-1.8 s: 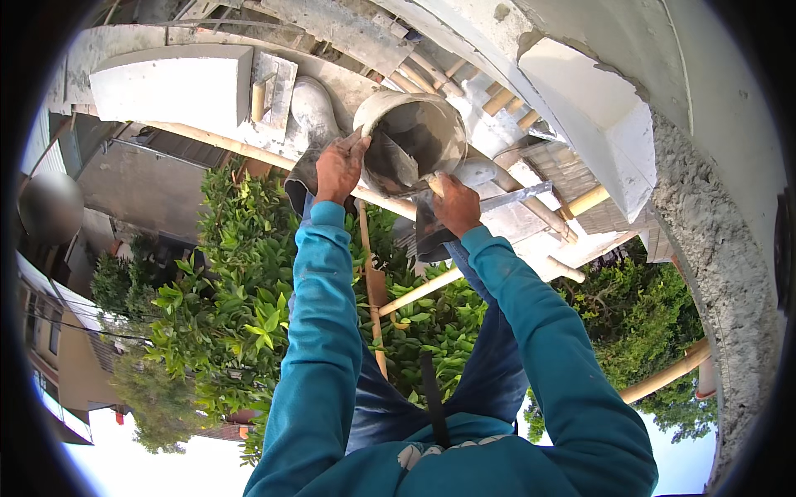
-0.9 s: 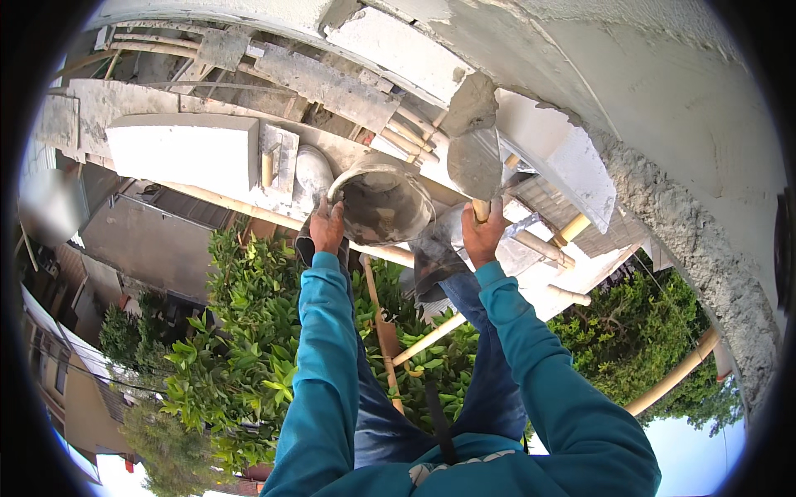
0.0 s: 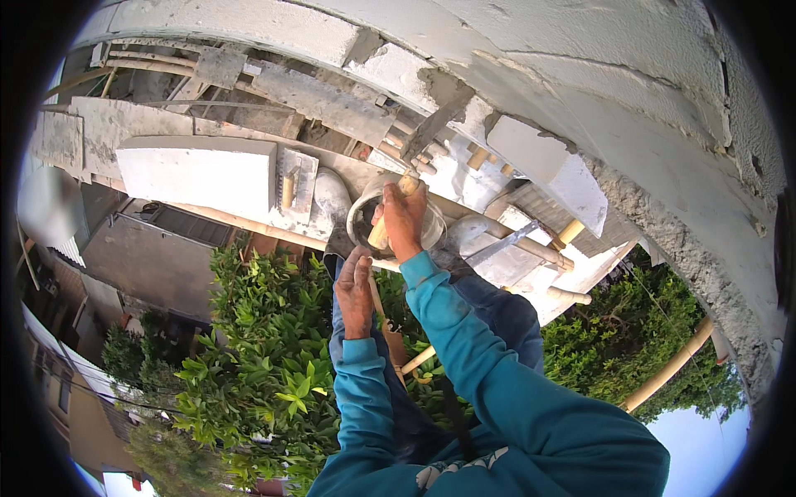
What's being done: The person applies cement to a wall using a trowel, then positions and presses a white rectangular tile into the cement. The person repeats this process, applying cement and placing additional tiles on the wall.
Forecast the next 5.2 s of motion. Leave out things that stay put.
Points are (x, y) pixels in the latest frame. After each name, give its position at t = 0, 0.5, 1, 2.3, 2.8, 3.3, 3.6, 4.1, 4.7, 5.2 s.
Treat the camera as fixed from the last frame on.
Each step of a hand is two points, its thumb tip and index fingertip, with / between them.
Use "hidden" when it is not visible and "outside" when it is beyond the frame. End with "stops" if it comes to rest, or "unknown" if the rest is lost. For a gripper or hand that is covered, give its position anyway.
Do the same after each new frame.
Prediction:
pointed trowel with wooden handle: (423, 139) (353, 105) (439, 121) (449, 175) (440, 156) (439, 182) (434, 226) (405, 241) (364, 67) (349, 96)
left hand: (362, 259)/(362, 250) (361, 267)/(361, 250) (359, 251)/(357, 240) (365, 248)/(361, 237) (368, 247)/(365, 236) (371, 246)/(368, 236) (371, 245)/(366, 235) (343, 246)/(340, 236) (332, 242)/(335, 231) (323, 239)/(325, 231)
right hand: (383, 183)/(394, 185) (323, 159)/(354, 148) (439, 181)/(456, 167) (426, 220)/(441, 211) (434, 205)/(446, 194) (443, 229)/(454, 215) (455, 267)/(460, 249) (435, 271)/(432, 250) (372, 122)/(387, 96) (342, 146)/(348, 143)

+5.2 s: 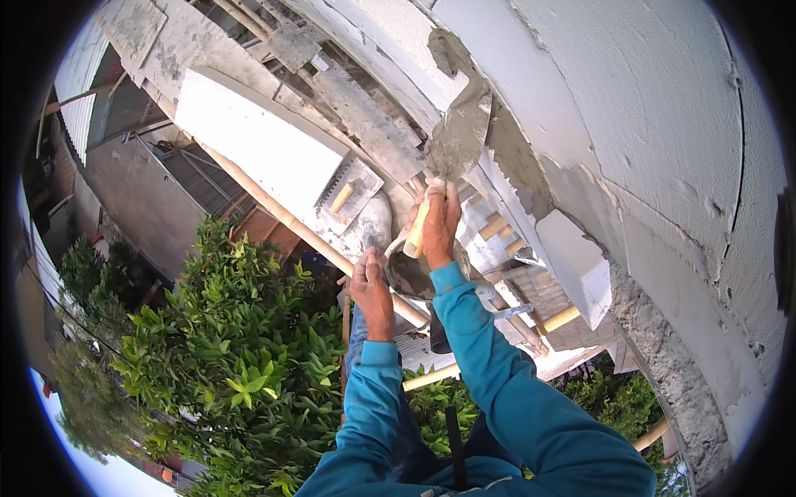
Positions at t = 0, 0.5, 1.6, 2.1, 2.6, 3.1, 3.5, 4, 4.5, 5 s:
pointed trowel with wooden handle: (453, 144) (381, 74) (481, 141) (462, 155) (451, 163) (392, 75) (378, 69) (426, 126) (476, 255) (449, 274)
left hand: (372, 257)/(371, 251) (372, 260)/(381, 255) (394, 248)/(399, 242) (402, 251)/(406, 243) (401, 254)/(404, 247) (368, 256)/(370, 246) (373, 255)/(375, 245) (384, 251)/(384, 243) (383, 250)/(381, 242) (390, 261)/(386, 254)
right hand: (431, 185)/(430, 183) (359, 93)/(349, 104) (481, 178)/(480, 192) (457, 205)/(467, 194) (433, 204)/(446, 199) (362, 120)/(379, 115) (371, 122)/(387, 105) (425, 169)/(437, 160) (477, 297)/(485, 286) (464, 270)/(478, 263)

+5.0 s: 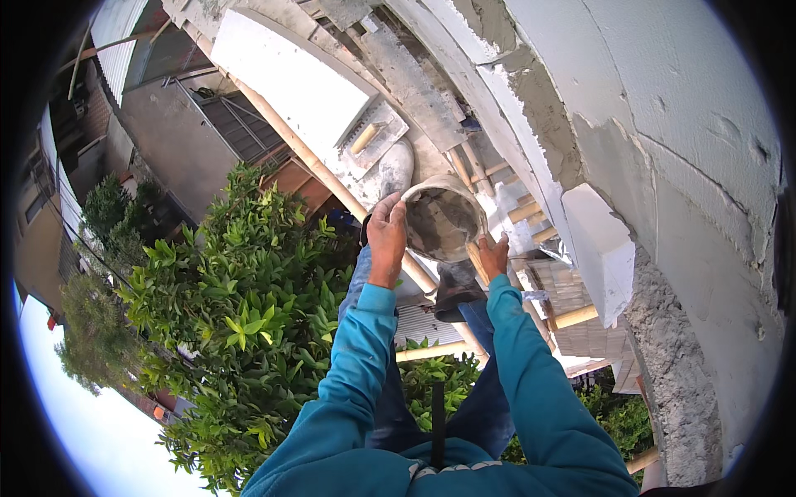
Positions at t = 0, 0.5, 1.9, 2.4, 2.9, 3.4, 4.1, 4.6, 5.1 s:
mortar bucket: (443, 220) (443, 220) (512, 242) (478, 270) (474, 258) stops
pointed trowel with wooden handle: (465, 239) (464, 238) (534, 256) (494, 282) (492, 274) hidden hidden hidden (490, 272)
rectangular notched trowel: (372, 137) (372, 137) (327, 138) (347, 125) (320, 174) (322, 199) (317, 222) (316, 162) (342, 132)
white rectangular block: (294, 77) (294, 77) (294, 77) (294, 77) (294, 77) (313, 93) (312, 73) (315, 69) (325, 89)
left hand: (400, 205)/(399, 199) (396, 195)/(389, 186) (318, 154)/(313, 142) (334, 149)/(330, 132) (317, 188)/(305, 176) (316, 211)/(307, 211) (311, 237)/(302, 233) (302, 167)/(293, 166) (306, 114)/(270, 111)
right hand: (481, 237)/(498, 234) (479, 252)/(483, 254) (538, 294)/(534, 290) (496, 315)/(493, 312) (536, 292)/(542, 289) (355, 106)/(389, 86) (347, 80)/(378, 53) (414, 112)/(428, 69) (415, 135)/(423, 97)

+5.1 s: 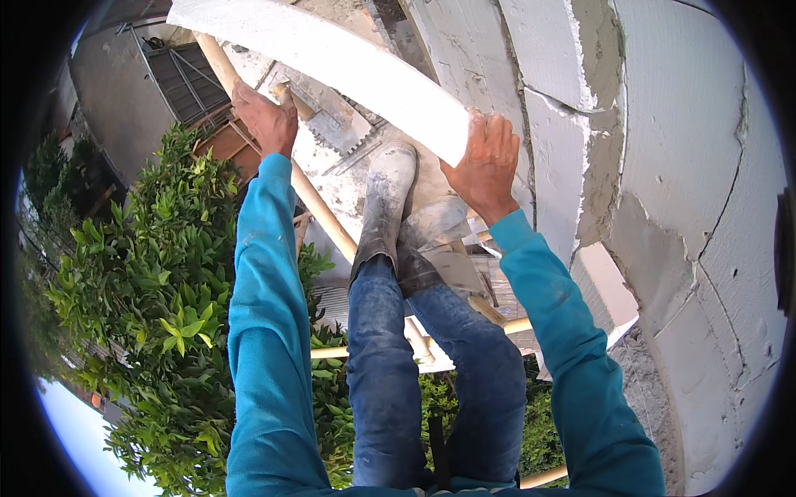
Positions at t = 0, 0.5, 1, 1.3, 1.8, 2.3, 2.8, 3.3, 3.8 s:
rectangular notched trowel: (323, 116) (323, 116) (323, 116) (323, 116) (323, 116) (323, 116) (323, 116) (310, 109) (143, 115)
white rectangular block: (336, 62) (341, 71) (573, 138) (678, 168) (681, 211) (706, 174) (689, 132) (675, 149) (661, 102)
left hand: (286, 88)/(236, 78) (263, 44)/(297, 3) (513, 55)/(635, 68) (647, 97)/(704, 140) (664, 107)/(705, 126) (614, 175)/(677, 163) (316, 191)/(298, 190) (299, 99)/(290, 111) (140, 169)/(115, 142)
right hand: (443, 154)/(472, 112) (442, 161)/(467, 115) (571, 296)/(624, 276) (594, 296)/(643, 291) (602, 283)/(650, 279) (604, 282)/(650, 276) (617, 261)/(663, 264) (622, 272)/(663, 275) (598, 253)/(644, 256)

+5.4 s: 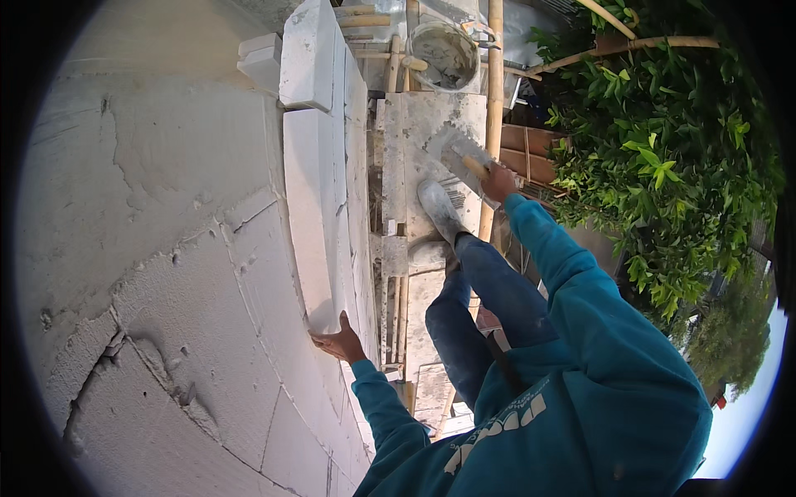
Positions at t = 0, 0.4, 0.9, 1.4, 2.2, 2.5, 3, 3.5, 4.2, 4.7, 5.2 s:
rectangular notched trowel: (463, 158) (435, 120) (419, 126) (426, 132) stops
white rectangular block: (311, 211) (287, 221) (281, 230) (310, 197) (297, 216) (298, 214) (314, 254) (320, 267) (314, 263) (311, 242) (308, 232)
left hand: (342, 313)/(307, 327) (338, 332)/(307, 334) (338, 346)/(317, 356) (342, 333)/(344, 341) (330, 328)/(329, 335) (329, 329)/(329, 335) (336, 309)/(329, 331) (334, 313)/(330, 336) (337, 304)/(329, 324) (333, 311)/(334, 335) (332, 321)/(332, 340)
right hand: (483, 176)/(485, 168) (457, 140)/(461, 132) (450, 142)/(455, 132) (327, 189)/(319, 161) (302, 196)/(295, 185) (301, 189)/(294, 181) (310, 178)/(292, 175) (302, 151)/(281, 145) (312, 166)/(287, 155) (323, 175)/(306, 155) (344, 143)/(336, 120)

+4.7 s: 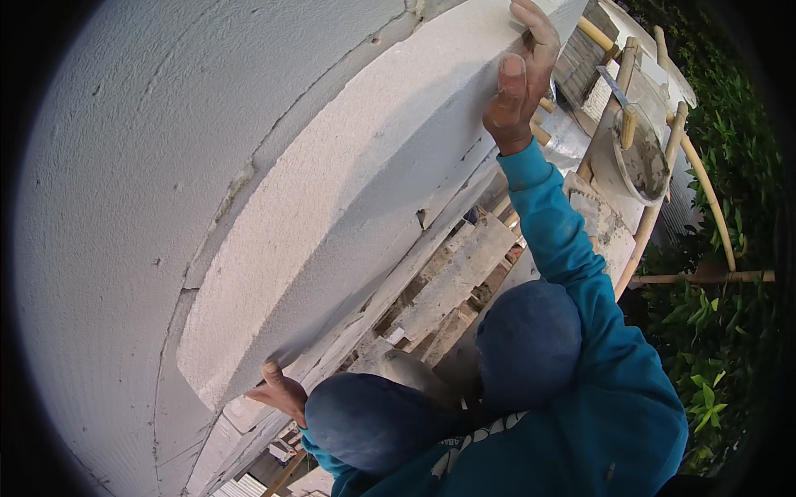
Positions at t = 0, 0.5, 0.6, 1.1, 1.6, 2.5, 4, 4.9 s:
white rectangular block: (348, 186) (362, 168) (374, 159) (396, 163) (392, 179) (394, 191) (396, 221) (488, 405)
left hand: (261, 355)/(236, 383) (248, 365)/(229, 385) (247, 368)/(236, 388) (242, 393)/(253, 370) (204, 357)/(240, 350) (214, 364)/(243, 344) (220, 405)/(244, 388) (290, 487)/(308, 466)
right hand: (517, 62)/(518, 16) (573, 70)/(572, 50) (549, 78)/(551, 64) (436, 54)/(504, 81) (407, 80)/(508, 105) (404, 93)/(516, 103) (389, 117)/(514, 124) (553, 348)/(587, 357)

